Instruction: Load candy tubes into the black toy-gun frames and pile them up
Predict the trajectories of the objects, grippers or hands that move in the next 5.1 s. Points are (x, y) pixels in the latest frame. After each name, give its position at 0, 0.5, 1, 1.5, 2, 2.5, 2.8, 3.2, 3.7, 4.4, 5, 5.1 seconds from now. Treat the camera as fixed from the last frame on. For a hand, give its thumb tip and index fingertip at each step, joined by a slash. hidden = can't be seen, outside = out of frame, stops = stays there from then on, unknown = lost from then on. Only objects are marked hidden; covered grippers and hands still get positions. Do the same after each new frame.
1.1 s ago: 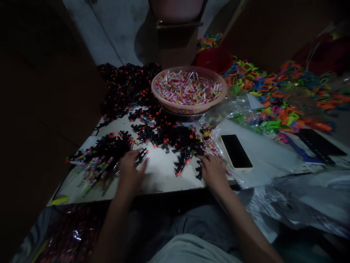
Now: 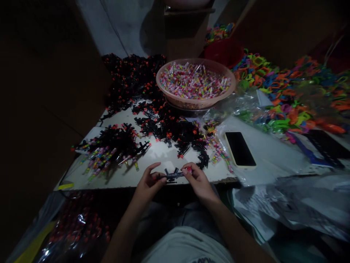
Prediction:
pair of black toy-gun frames: (171, 176) (157, 182) (155, 182) (155, 184) (154, 184) (151, 186) (151, 186) (151, 187) (151, 189) (157, 191) (160, 187) (160, 187)
candy tubes with red caps: (188, 169) (176, 187) (179, 184) (180, 184) (179, 185) (178, 186) (178, 186) (178, 187) (176, 189) (183, 191) (183, 191) (182, 194)
left hand: (168, 181)/(164, 167) (169, 181)/(166, 176) (170, 186)/(163, 179) (171, 187)/(164, 180) (170, 186)/(163, 180) (169, 187)/(160, 181) (170, 187)/(161, 182) (170, 188)/(161, 183) (170, 189)/(160, 185) (176, 191)/(166, 187) (177, 189)/(169, 185) (177, 188)/(168, 184)
right hand: (182, 170)/(181, 171) (174, 188)/(170, 176) (181, 186)/(179, 183) (183, 186)/(181, 185) (182, 188)/(180, 186) (182, 187)/(181, 187) (181, 189)/(180, 189) (182, 188)/(181, 188) (180, 192)/(177, 193) (185, 193)/(185, 195) (186, 194)/(184, 196) (184, 197)/(181, 198)

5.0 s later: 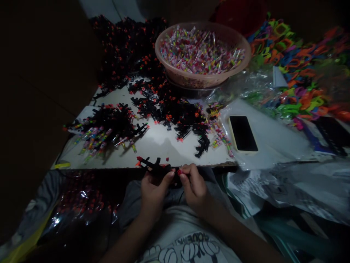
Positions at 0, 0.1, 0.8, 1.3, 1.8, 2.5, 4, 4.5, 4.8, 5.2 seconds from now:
pair of black toy-gun frames: (156, 169) (157, 168) (145, 152) (122, 117) hidden hidden hidden hidden hidden hidden
candy tubes with red caps: (180, 172) (179, 176) (165, 162) hidden hidden hidden hidden hidden hidden hidden
heap of black toy-gun frames: (174, 113) (174, 113) (174, 113) (174, 113) (179, 112) (182, 127) (185, 129) (180, 130) (184, 130) (186, 130)
candy tubes with pink-red caps: hidden hidden hidden hidden hidden hidden (198, 160) (192, 153) (212, 154) (207, 154)
left hand: (174, 171)/(165, 166) (174, 170)/(165, 166) (157, 153)/(153, 149) (131, 118)/(117, 103) (176, 111)/(170, 107) (160, 129)/(160, 120) (164, 126)/(159, 116) (150, 121)/(149, 114) (157, 123)/(157, 119) (169, 137)/(162, 124)
right hand: (183, 176)/(181, 178) (181, 178)/(178, 179) (173, 168)/(177, 154) (207, 147)/(211, 137) (191, 140)/(190, 132) (221, 154)/(218, 148) (199, 158)/(197, 155) (190, 152)/(187, 151) (211, 150)/(208, 155) (206, 151)/(201, 151)

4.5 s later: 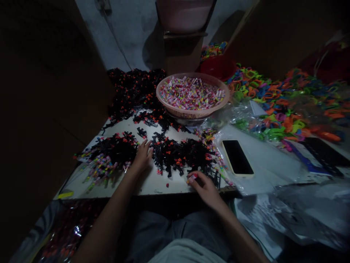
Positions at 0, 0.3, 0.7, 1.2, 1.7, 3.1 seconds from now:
candy tubes with pink-red caps: (192, 178) (210, 179) (206, 179) (207, 173) (200, 188) (183, 197)
small bunch of black toy-gun frames: hidden hidden (163, 159) (161, 168) (163, 172) (158, 189)
left hand: (153, 148)/(152, 141) (159, 149)/(159, 145) (170, 162)/(164, 150) (163, 160)/(161, 158) (164, 175)/(158, 171) (174, 197)/(158, 181)
right hand: (190, 178)/(187, 177) (208, 175)/(207, 180) (204, 176)/(200, 175) (205, 172)/(203, 174) (195, 189)/(191, 182) (186, 196)/(181, 199)

